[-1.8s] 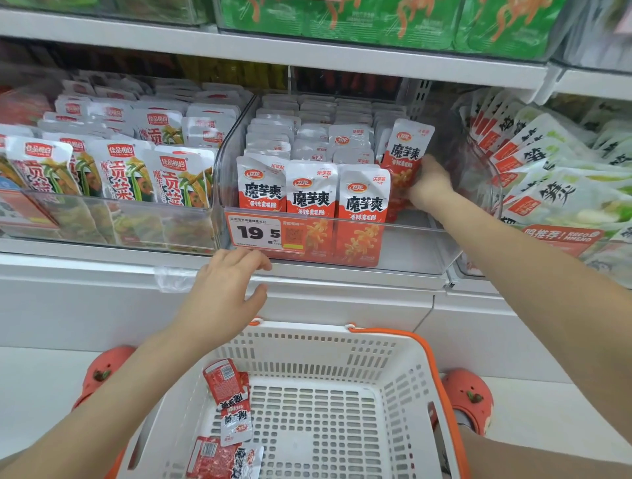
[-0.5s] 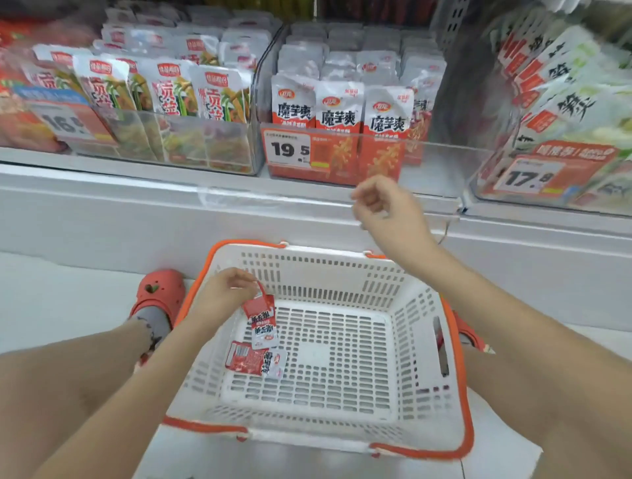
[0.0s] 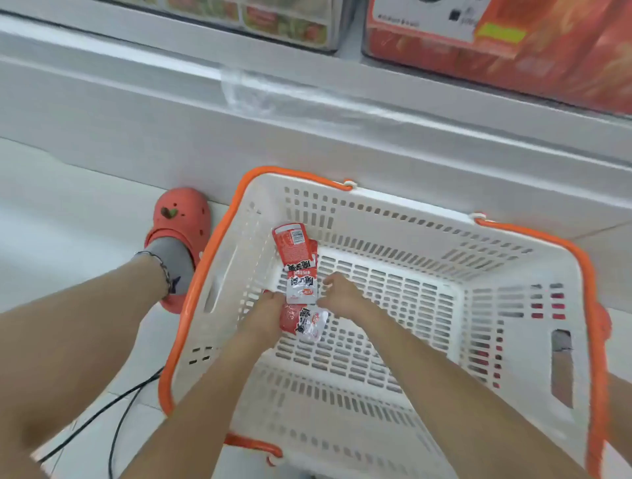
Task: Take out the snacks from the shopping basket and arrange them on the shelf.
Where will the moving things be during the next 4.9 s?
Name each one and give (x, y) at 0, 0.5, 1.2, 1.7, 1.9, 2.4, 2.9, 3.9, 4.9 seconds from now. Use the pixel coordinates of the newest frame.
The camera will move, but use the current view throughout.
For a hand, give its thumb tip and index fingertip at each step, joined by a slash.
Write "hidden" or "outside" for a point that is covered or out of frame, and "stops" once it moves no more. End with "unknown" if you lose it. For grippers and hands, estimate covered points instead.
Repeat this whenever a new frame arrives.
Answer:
red and white konjac snack packet: (292, 245) (292, 245) (290, 240) (375, 244) (437, 233) outside (587, 197) (559, 156) (547, 138)
red and white konjac snack packet: (301, 281) (298, 284) (290, 278) (350, 296) (383, 302) outside (454, 154) (498, 60) (493, 131)
red and white konjac snack packet: (303, 321) (297, 317) (289, 304) (279, 297) (309, 312) (468, 251) (418, 7) (434, 108) (474, 84)
left hand: (273, 323)/(285, 306) (278, 311)/(288, 280) (288, 306)/(279, 320) (298, 271)/(297, 302) (336, 287)/(338, 291) (478, 176)/(519, 186) (423, 138)/(424, 72) (499, 148)/(514, 115) (553, 176)/(562, 146)
right hand: (319, 304)/(325, 284) (287, 273)/(316, 263) (286, 253)/(300, 245) (369, 260)/(367, 251) (418, 254)/(410, 243) outside (517, 218)/(508, 192) (521, 158)/(489, 140) (580, 167)/(542, 131)

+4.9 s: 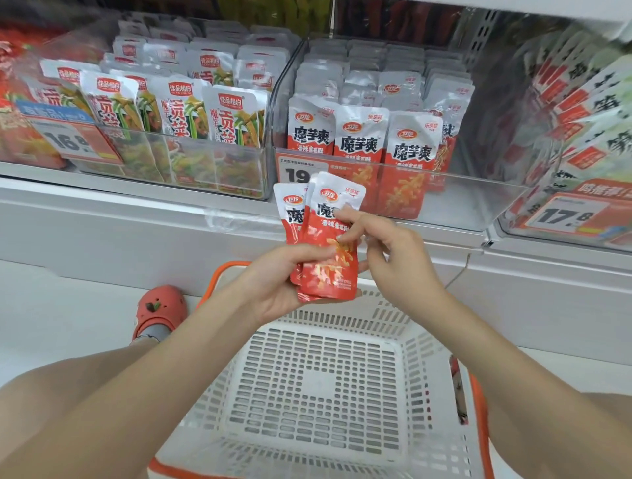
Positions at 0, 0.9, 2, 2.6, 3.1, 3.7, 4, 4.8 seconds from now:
red and white konjac snack packet: (332, 237) (367, 263) (397, 228) (466, 131) (441, 148) (443, 144) (444, 144) (443, 150)
red and white konjac snack packet: (309, 237) (347, 258) (372, 220) hidden hidden hidden hidden hidden
red and white konjac snack packet: (293, 225) (337, 262) (359, 230) hidden hidden hidden hidden hidden
left hand: (340, 250)/(356, 237) (361, 338)/(390, 315) (396, 269)/(400, 267) (344, 215)/(344, 189) (339, 206)/(342, 189) (341, 205)/(340, 188) (341, 206)/(338, 188) (338, 211)/(337, 189)
right hand: (372, 245)/(336, 234) (371, 187)/(355, 204) (383, 228)/(375, 211) (447, 137)/(456, 118) (424, 144)/(436, 136) (430, 172)/(463, 129) (431, 175)/(448, 149) (422, 168)/(458, 133)

